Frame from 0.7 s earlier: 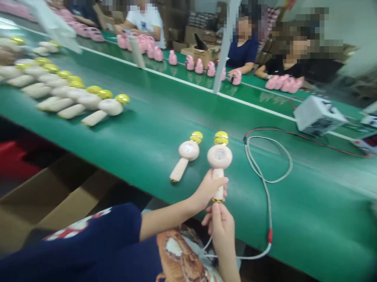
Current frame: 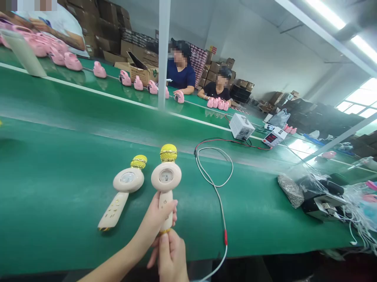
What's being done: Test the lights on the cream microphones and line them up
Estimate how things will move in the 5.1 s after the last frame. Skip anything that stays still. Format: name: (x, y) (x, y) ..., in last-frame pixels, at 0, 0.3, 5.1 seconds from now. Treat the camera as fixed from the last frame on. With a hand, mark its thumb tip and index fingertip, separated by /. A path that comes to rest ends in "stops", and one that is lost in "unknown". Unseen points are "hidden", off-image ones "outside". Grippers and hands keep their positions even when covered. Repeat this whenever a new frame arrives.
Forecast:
cream microphone with gold head: (166, 183) (166, 183) outside
white charging cable: (226, 235) (226, 235) (208, 173)
left hand: (179, 200)/(169, 195) (179, 200)/(170, 195) (161, 234)/(169, 211)
right hand: (164, 232)/(153, 249) (164, 232)/(153, 249) (181, 193)/(185, 183)

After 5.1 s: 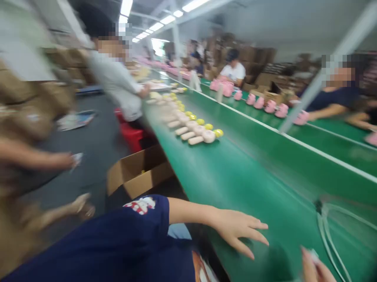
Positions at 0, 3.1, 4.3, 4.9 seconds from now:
white charging cable: (327, 243) (340, 262) stops
cream microphone with gold head: hidden hidden (271, 215) (272, 192)

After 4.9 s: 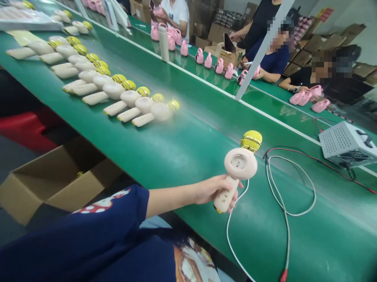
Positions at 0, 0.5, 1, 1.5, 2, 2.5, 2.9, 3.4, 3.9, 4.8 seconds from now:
cream microphone with gold head: (239, 168) (245, 158) (243, 157) (249, 163) (249, 161) (250, 163) (251, 164) (249, 162) stops
cream microphone with gold head: hidden (274, 194) (265, 170) (267, 172) (266, 173) (271, 175) (274, 178) (274, 181) (274, 185) (271, 175)
left hand: (235, 189)/(240, 187) (245, 171)/(243, 169) (241, 168)/(240, 168) (245, 175)/(244, 176) (244, 176)/(243, 175) (243, 180)/(243, 177) (242, 181)/(241, 178) (242, 180)/(240, 178) stops

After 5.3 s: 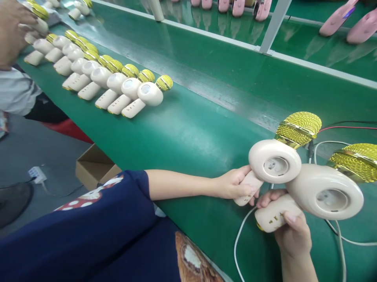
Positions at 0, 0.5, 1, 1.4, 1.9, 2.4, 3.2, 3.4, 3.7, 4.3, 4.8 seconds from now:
cream microphone with gold head: (274, 162) (274, 162) (272, 160) (272, 163) (271, 163) (266, 167) (351, 144) (349, 143) (346, 150) outside (355, 152)
cream microphone with gold head: (324, 193) (324, 193) (320, 197) (313, 195) (306, 188) (308, 194) outside outside outside outside outside
left hand: (260, 192)/(260, 183) (260, 192)/(260, 182) (248, 169)/(264, 190) (253, 173)/(268, 194) (251, 173)/(267, 190) (262, 168)/(278, 184) (328, 197)/(304, 173) (335, 205)/(290, 161) (302, 164)/(286, 170) (314, 208)/(286, 171) (293, 194)/(278, 159)
right hand: (286, 211)/(273, 200) (292, 217)/(276, 202) (332, 243)/(305, 234) (315, 233)/(291, 222) (307, 217)/(286, 207) (325, 209)/(291, 192) (376, 232)/(333, 206) outside/(333, 206) outside/(321, 213) outside/(365, 215) (312, 217)/outside

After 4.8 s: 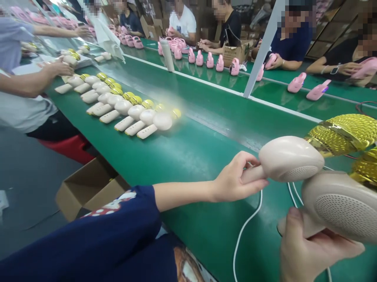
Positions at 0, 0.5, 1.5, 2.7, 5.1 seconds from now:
cream microphone with gold head: (292, 159) (279, 157) (297, 168) (241, 154) (208, 231)
cream microphone with gold head: (342, 205) (316, 187) (343, 202) (261, 181) (272, 276)
left hand: (268, 188)/(257, 166) (262, 169)/(268, 171) (266, 179)/(261, 167) (242, 165)/(243, 170) (210, 261)/(208, 268)
right hand: (285, 208)/(338, 224) (300, 206)/(300, 200) (298, 206)/(312, 212) (257, 189)/(245, 194) (237, 281)/(236, 256)

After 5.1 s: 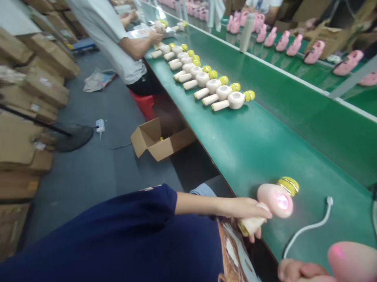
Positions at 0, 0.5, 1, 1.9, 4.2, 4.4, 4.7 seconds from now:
cream microphone with gold head: (273, 202) (281, 183) (267, 183) hidden (266, 182) stops
cream microphone with gold head: (350, 264) (325, 226) (303, 193) (203, 158) (173, 161) hidden hidden
left hand: (275, 222)/(266, 227) (279, 213)/(265, 209) (265, 180)/(251, 185) (208, 174)/(210, 175) (181, 161)/(182, 162) unknown

